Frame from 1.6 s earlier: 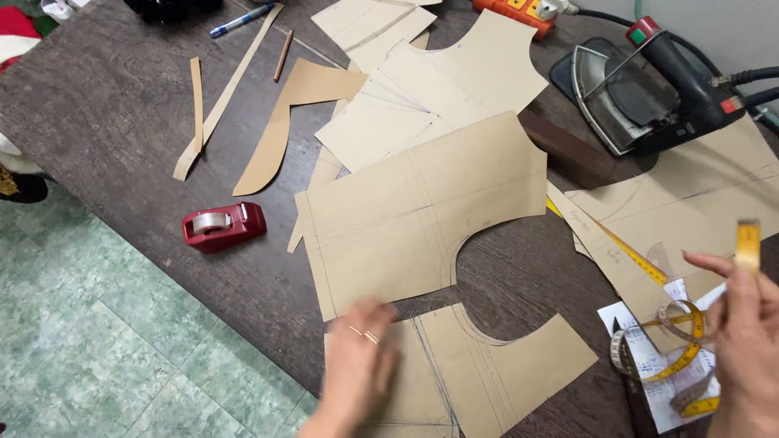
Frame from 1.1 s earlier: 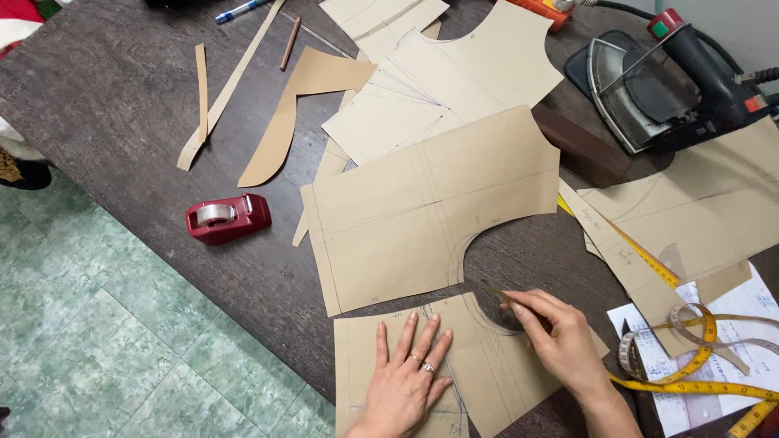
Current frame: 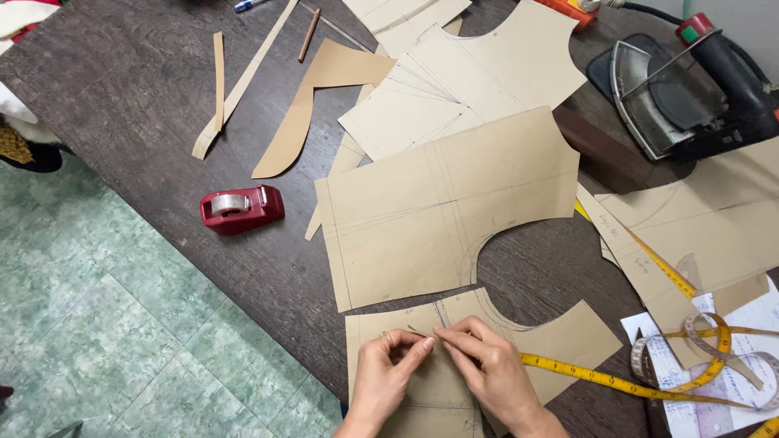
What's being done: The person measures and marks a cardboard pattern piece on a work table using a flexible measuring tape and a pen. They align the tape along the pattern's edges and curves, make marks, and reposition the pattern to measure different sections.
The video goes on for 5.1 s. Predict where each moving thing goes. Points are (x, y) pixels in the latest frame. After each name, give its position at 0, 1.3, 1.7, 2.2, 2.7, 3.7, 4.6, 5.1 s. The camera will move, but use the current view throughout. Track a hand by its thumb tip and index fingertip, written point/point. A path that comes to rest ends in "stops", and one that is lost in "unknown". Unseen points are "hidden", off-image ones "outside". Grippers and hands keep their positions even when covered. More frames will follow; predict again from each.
yellow and white measuring tape: (633, 388) (580, 365) (604, 372) (608, 377) (600, 381) (557, 351) (548, 347) (569, 349)
left hand: (431, 343)/(431, 349) (365, 343)/(368, 333) (373, 341)/(374, 328) (384, 336)/(387, 333) (385, 348)/(390, 341) (344, 315)/(349, 310) (342, 321)/(341, 316) (343, 321)/(342, 316)
right hand: (447, 347)/(434, 330) (397, 339)/(392, 332) (407, 340)/(403, 331) (423, 332)/(418, 322) (411, 348)/(405, 340) (414, 306)/(410, 301) (415, 303)/(411, 297) (471, 294)/(469, 288)

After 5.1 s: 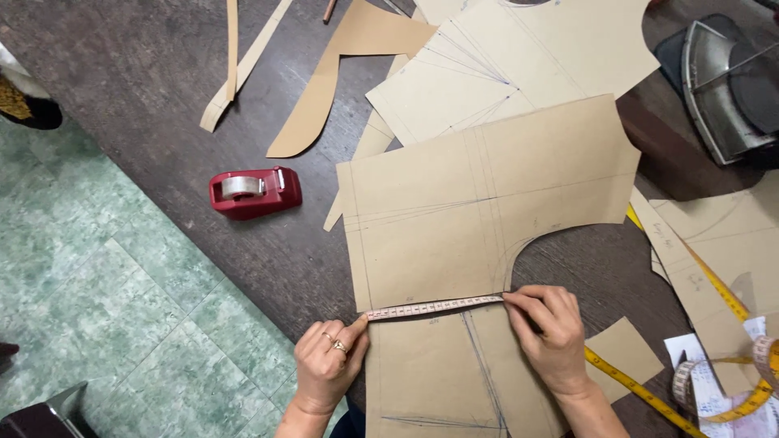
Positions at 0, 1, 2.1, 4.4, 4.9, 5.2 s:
yellow and white measuring tape: (627, 381) (646, 383) (712, 409) (677, 355) (659, 316) (648, 280)
large brown cardboard bodice pattern: (484, 201) (484, 201) (484, 201) (422, 336) stops
left hand: (366, 323)/(365, 318) (366, 320)/(366, 317) (554, 295)/(556, 271) (416, 379)/(410, 375) (441, 260)/(452, 251) (445, 247)/(455, 240)
right hand: (509, 303)/(507, 297) (530, 298)/(523, 294) (553, 324)/(538, 313) (521, 298)/(512, 282) (498, 270)/(492, 253) (496, 262)/(490, 248)

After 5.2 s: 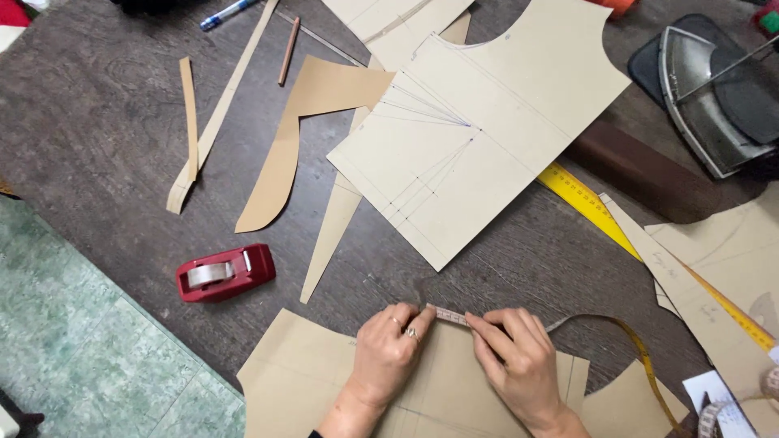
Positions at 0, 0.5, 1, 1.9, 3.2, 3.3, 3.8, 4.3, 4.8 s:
yellow and white measuring tape: (639, 346) (622, 321) (616, 319) (610, 317) (615, 319) (619, 320) (621, 319) (612, 315) (609, 314)
right hand: (476, 328)/(467, 316) (457, 317)/(452, 310) (457, 317)/(456, 316) (456, 317)/(455, 316) (460, 315)/(458, 314) (461, 315)/(459, 314) (461, 315)/(460, 312) (455, 314)/(454, 312) (454, 314)/(451, 310)

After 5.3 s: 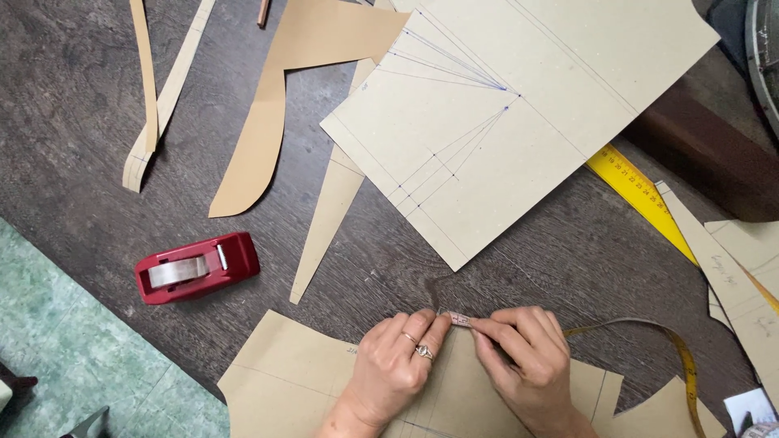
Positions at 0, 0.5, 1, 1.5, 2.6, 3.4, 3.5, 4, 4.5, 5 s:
yellow and white measuring tape: (684, 350) (689, 350) (691, 350) (687, 348) (695, 352) (700, 359) (703, 360) (705, 363) (709, 371) (709, 372)
left hand: (439, 331)/(445, 316) (438, 325)/(446, 312) (435, 332)/(447, 316) (435, 334)/(449, 316) (438, 323)/(445, 311) (444, 317)/(446, 310) (447, 319)/(451, 310) (464, 328)/(463, 316) (463, 362)/(463, 351) (461, 324)/(463, 314)

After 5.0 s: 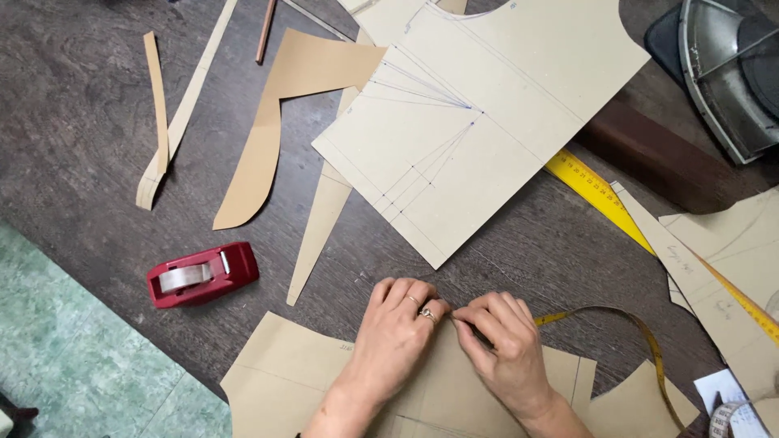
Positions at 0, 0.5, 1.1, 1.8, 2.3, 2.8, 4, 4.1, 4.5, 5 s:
left hand: (440, 315)/(443, 306) (443, 311)/(436, 312) (442, 314)/(444, 307) (444, 310)/(446, 304) (445, 309)/(447, 303) (447, 310)/(448, 305) (443, 312)/(445, 305) (443, 312)/(444, 305) (462, 319)/(456, 317) (465, 319)/(459, 317)
right hand: (457, 318)/(457, 318) (458, 317)/(457, 317) (461, 330)/(468, 318) (475, 322)/(477, 321) stops

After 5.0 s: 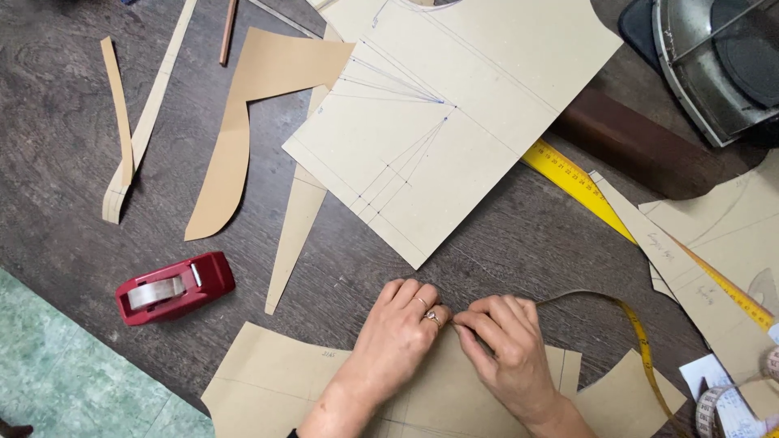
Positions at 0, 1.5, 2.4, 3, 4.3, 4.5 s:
yellow and white measuring tape: (639, 331) (649, 336) (647, 334) (648, 337) (657, 341) (659, 342)
left hand: (446, 318)/(440, 316) (444, 317)/(446, 308) (444, 315)/(445, 309) (444, 316)/(442, 312) (468, 321)/(462, 316) (467, 322)/(463, 316)
right hand: (458, 326)/(457, 320) (477, 327)/(476, 326) (476, 327)/(477, 326) (476, 327)/(476, 325) (502, 334)/(502, 335) (502, 332)/(503, 335)

